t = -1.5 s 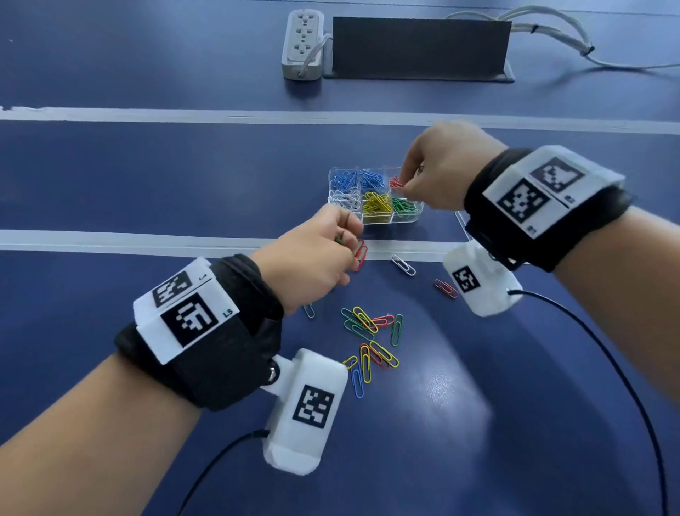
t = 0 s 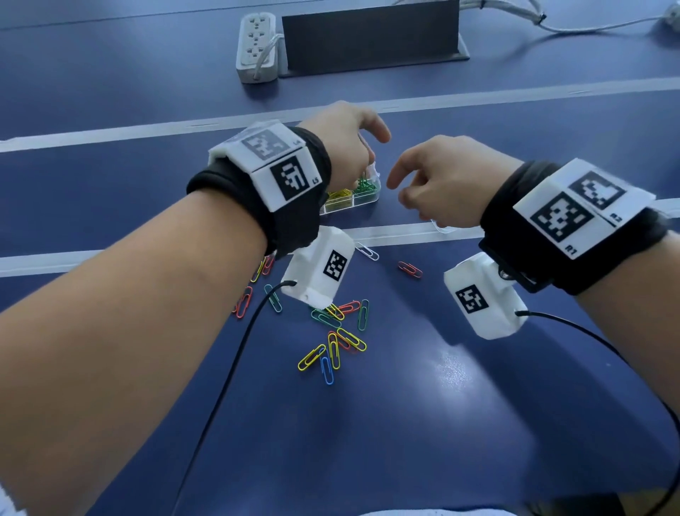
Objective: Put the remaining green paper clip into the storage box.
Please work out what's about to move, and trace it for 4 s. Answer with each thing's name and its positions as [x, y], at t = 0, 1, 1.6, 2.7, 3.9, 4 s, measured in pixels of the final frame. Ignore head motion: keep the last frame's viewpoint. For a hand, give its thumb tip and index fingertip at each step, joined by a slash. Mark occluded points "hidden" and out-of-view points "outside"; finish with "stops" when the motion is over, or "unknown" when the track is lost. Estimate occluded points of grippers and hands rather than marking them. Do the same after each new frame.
yellow paper clip: [257, 271] [257, 271] [257, 271] hidden [272, 275] [271, 274]
left hand: [359, 171]/[391, 142] [341, 157]/[378, 144] [268, 260]/[259, 259] [266, 257]/[260, 257] [259, 278]/[258, 285] [264, 281]/[255, 284]
right hand: [404, 186]/[383, 185] [393, 196]/[365, 199] [303, 240]/[283, 242] [294, 249]/[286, 250] [342, 323]/[330, 305] [354, 310]/[328, 310]

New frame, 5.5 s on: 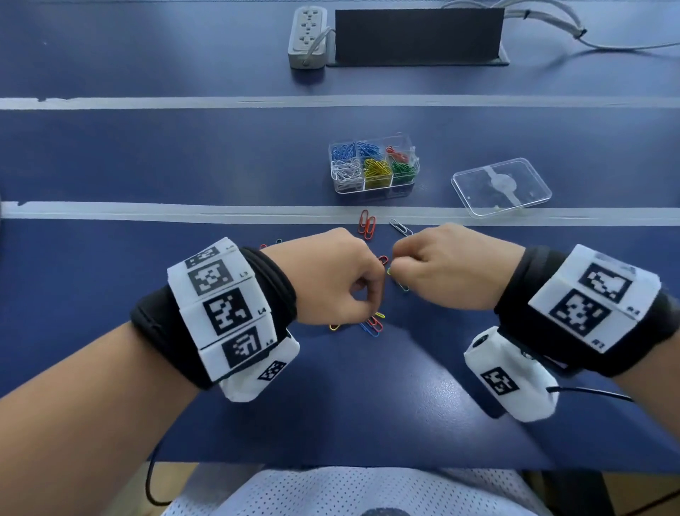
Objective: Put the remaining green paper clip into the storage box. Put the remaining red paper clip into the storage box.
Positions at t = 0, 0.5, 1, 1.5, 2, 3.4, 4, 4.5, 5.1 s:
red paper clip: [374, 323] [374, 323] [374, 323] [374, 323] [374, 323] [374, 323] [374, 323] [374, 323] [368, 308]
yellow paper clip: [335, 327] [335, 327] [344, 312] [336, 289] hidden hidden hidden hidden hidden
yellow paper clip: [379, 315] [379, 315] [379, 315] [370, 288] [373, 281] hidden hidden hidden hidden
left hand: [375, 304]/[376, 311] [376, 315]/[374, 311] [355, 317]/[336, 303] [344, 291]/[341, 290] [336, 272]/[353, 275] [346, 124]/[365, 98] [327, 130]/[352, 133] [331, 139]/[346, 142] [303, 246]/[304, 246]
right hand: [394, 261]/[416, 280] [379, 258]/[396, 269] [368, 289]/[384, 291] [368, 286]/[400, 285] [383, 281]/[405, 279] [361, 130]/[362, 134] [370, 118]/[353, 110] [379, 117]/[350, 123] [356, 308]/[375, 298]

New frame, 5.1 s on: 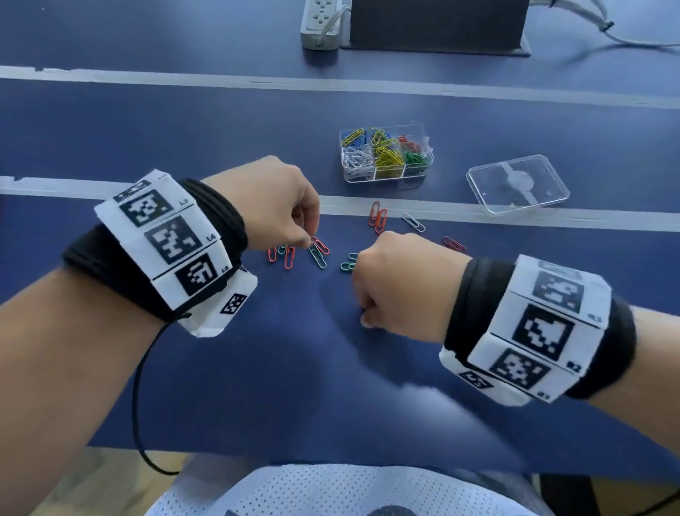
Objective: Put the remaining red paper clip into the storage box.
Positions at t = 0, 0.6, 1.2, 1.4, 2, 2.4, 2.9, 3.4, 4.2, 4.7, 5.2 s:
green paper clip: hidden [284, 238] [295, 173] [295, 173] [295, 173] [295, 173] [293, 177] [292, 181] hidden hidden [327, 279]
red paper clip: [289, 257] [289, 257] [289, 257] [289, 257] [289, 257] [289, 257] [289, 257] [289, 257] [289, 257] [289, 257] [298, 246]
red paper clip: [272, 254] [274, 254] [280, 219] [292, 226] hidden hidden hidden hidden hidden hidden hidden
left hand: [312, 237]/[313, 237] [286, 246]/[294, 230] [279, 233]/[264, 234] [287, 238]/[294, 221] [273, 207]/[295, 213] [303, 191]/[309, 183] [297, 175]/[306, 173] [288, 184]/[295, 174] [292, 205]/[305, 210] [278, 221]/[312, 230] [275, 222]/[316, 231]
right hand: [365, 304]/[388, 295] [384, 280]/[377, 289] [409, 203]/[404, 213] [401, 220]/[404, 215] [436, 182]/[404, 201] [393, 205]/[384, 202] [386, 152]/[364, 157] [364, 103]/[331, 110] [380, 219]/[376, 211] [374, 204]/[366, 206] [375, 204]/[378, 211]

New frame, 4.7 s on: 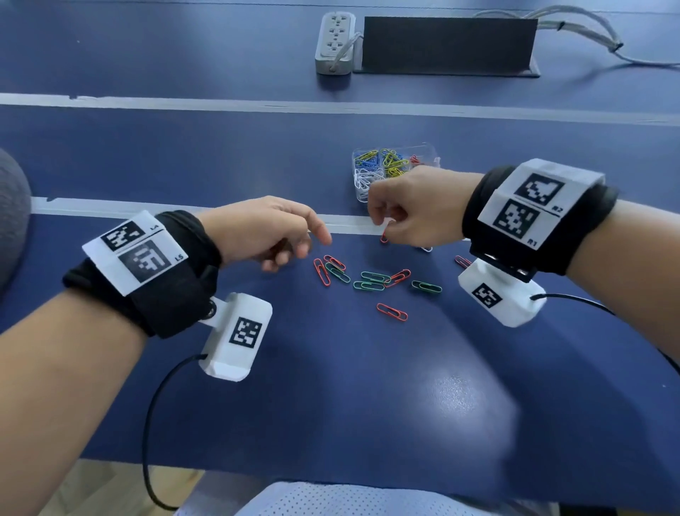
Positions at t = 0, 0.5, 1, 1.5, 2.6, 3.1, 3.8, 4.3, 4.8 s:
red paper clip: [322, 272] [313, 265] [309, 263] hidden hidden hidden hidden hidden hidden
left hand: [293, 241]/[326, 249] [291, 242]/[330, 250] [314, 263]/[304, 261] [319, 246]/[333, 252] [415, 241]/[395, 254] [401, 156]/[409, 160] [429, 150]/[446, 145] [392, 133]/[415, 157] [400, 135]/[412, 137]
right hand: [386, 224]/[378, 225] [388, 223]/[390, 230] [329, 248]/[334, 247] [365, 227]/[372, 228] [434, 139]/[456, 166] [415, 149]/[415, 140] [456, 153]/[443, 145] [445, 157]/[431, 153] [443, 160]/[429, 156]

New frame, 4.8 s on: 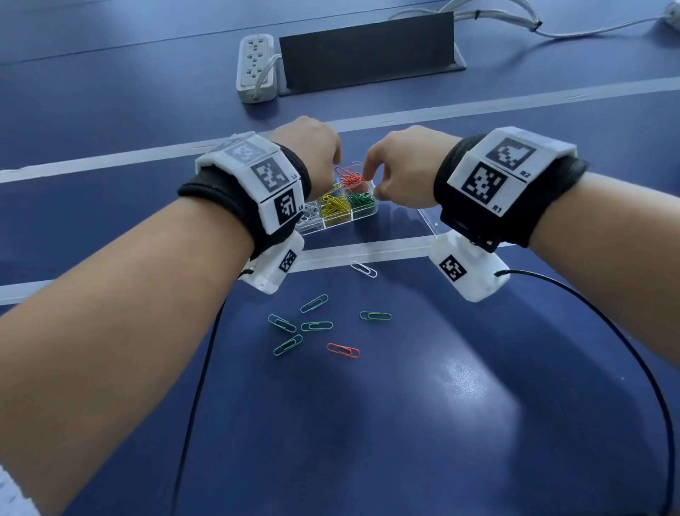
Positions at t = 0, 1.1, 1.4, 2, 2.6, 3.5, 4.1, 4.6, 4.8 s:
red paper clip: [343, 350] [343, 350] [343, 350] [343, 350] [332, 339] hidden hidden hidden hidden
white paper clip: [363, 269] [355, 269] [352, 275] [351, 303] hidden hidden hidden hidden hidden
green paper clip: [314, 303] [314, 303] [314, 303] [314, 303] [314, 303] [314, 303] [320, 301] [280, 267] [275, 267]
green paper clip: [288, 345] [288, 345] [288, 345] [286, 334] [291, 339] [288, 321] hidden hidden hidden
left hand: [325, 162]/[341, 159] [295, 284]/[295, 280] [292, 338]/[290, 314] [278, 329]/[278, 329] [289, 338]/[281, 340] [284, 320]/[300, 314] [324, 302]/[319, 295] [286, 269]/[273, 284] [280, 275]/[270, 286]
right hand: [372, 181]/[361, 176] [350, 279]/[340, 264] [350, 279]/[331, 273] [329, 330]/[334, 330] [334, 334]/[336, 341] [347, 161]/[340, 161] [360, 312]/[350, 311] [308, 317]/[319, 318] [308, 313]/[300, 316]

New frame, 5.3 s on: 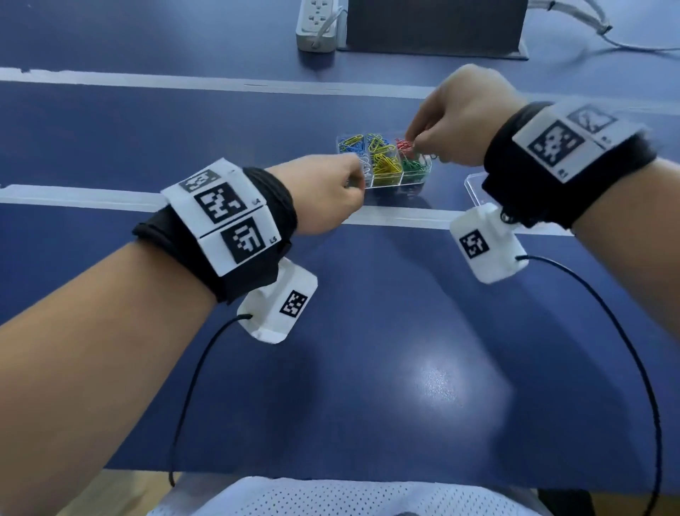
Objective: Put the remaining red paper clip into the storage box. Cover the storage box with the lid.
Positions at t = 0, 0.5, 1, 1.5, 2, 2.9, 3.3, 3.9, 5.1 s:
clear plastic lid: [479, 189] [479, 189] [479, 189] [479, 189] [479, 189] [479, 189] [510, 196] [510, 197] [373, 150]
green paper clip: hidden [417, 211] [417, 211] [432, 257] [435, 170] hidden hidden hidden hidden
left hand: [356, 184]/[363, 191] [423, 131]/[434, 129] [416, 139]/[440, 133] [418, 159]/[418, 159] [421, 167]/[423, 159] [357, 206]/[345, 126] [350, 172]/[345, 131] [369, 160]/[348, 131] [356, 188]/[341, 134]
right hand: [418, 141]/[404, 144] [440, 129]/[411, 129] [453, 137]/[447, 88] [440, 263]/[435, 253] [453, 162]/[437, 174] [504, 229]/[482, 169] [511, 238]/[484, 181] [509, 237]/[485, 182] [365, 182]/[361, 127]

